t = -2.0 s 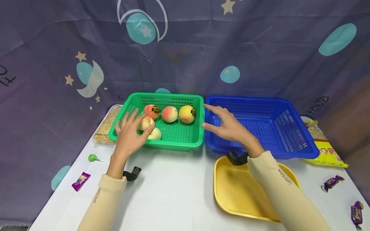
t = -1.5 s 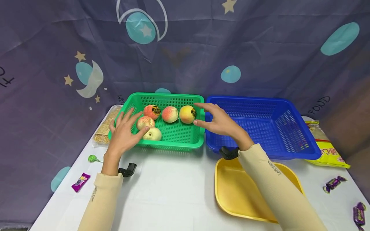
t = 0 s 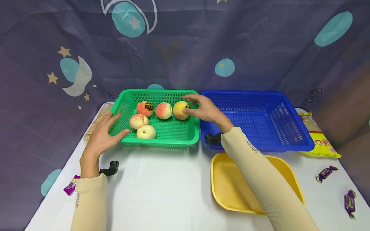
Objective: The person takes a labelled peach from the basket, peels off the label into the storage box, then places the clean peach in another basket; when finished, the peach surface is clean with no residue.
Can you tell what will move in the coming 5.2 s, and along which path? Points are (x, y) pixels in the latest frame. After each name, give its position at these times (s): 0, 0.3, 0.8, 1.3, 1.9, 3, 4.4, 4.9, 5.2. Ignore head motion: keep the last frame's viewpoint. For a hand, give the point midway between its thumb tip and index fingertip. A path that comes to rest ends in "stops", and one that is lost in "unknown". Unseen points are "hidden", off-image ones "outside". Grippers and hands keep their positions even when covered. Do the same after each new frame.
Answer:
pink and cream peach: (164, 111) (164, 111) (164, 111) (164, 111) (162, 111) (160, 113) (160, 111) (164, 109) (175, 119)
right hand: (187, 105) (182, 103) (170, 103) (167, 105) (166, 106) (163, 110) (162, 111) (166, 109) (178, 119)

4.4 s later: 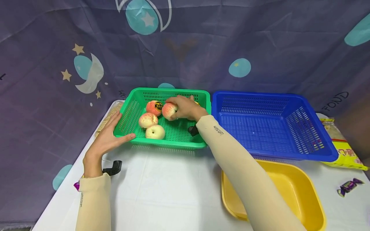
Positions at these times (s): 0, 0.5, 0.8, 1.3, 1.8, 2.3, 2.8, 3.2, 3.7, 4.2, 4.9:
pink and cream peach: (170, 111) (175, 110) (186, 120) (197, 152) (199, 180) (198, 182) (196, 179) (193, 178) stops
right hand: (172, 111) (177, 109) (190, 120) (199, 153) (200, 183) (200, 184) (197, 176) (196, 171) (196, 171) (203, 171) (198, 176)

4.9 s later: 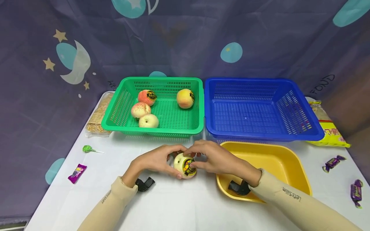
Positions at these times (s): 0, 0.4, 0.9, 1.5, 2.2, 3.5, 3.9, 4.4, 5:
black and gold sticker label: (188, 167) (189, 170) (190, 172) (192, 164) (229, 162) (229, 175) stops
right hand: (192, 162) (188, 166) (190, 169) (199, 160) (234, 157) (238, 175) (240, 181) (240, 182) (245, 173)

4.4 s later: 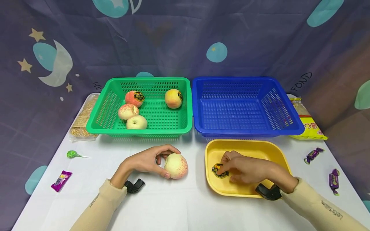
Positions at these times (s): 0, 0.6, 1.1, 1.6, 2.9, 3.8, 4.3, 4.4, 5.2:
pink and cream peach: (176, 166) (175, 168) (179, 161) (211, 101) (245, 100) (259, 118) stops
left hand: (179, 167) (179, 167) (182, 159) (214, 98) (252, 99) (259, 107) (257, 105) (255, 105) (181, 115)
right hand: (229, 179) (234, 169) (273, 123) (289, 113) (290, 115) unknown

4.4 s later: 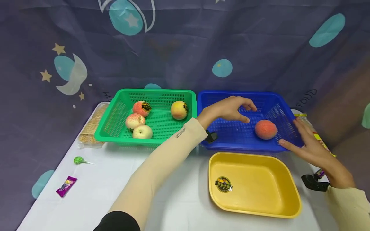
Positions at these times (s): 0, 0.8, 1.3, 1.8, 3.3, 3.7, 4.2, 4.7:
black and gold sticker label: (186, 107) (186, 107) (186, 107) (186, 107) (186, 107) (184, 106) (181, 105) (175, 108)
left hand: (258, 118) (187, 125) (136, 117) (116, 122) (116, 124) unknown
right hand: (294, 129) (296, 130) (293, 121) (271, 114) (180, 98) (181, 103) (182, 107) (175, 110)

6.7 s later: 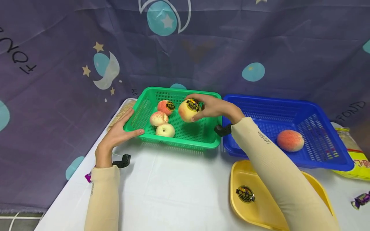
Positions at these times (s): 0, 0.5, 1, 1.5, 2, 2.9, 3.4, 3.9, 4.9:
yellow peach: (189, 110) (205, 133) (209, 171) (207, 178) (205, 176) (203, 177) stops
black and gold sticker label: (193, 105) (210, 127) (211, 166) (209, 174) (204, 172) (208, 176) (209, 176) (209, 177) (236, 171)
right hand: (193, 110) (209, 133) (211, 171) (210, 179) (210, 176) (208, 171) (210, 173) (212, 173) (247, 169)

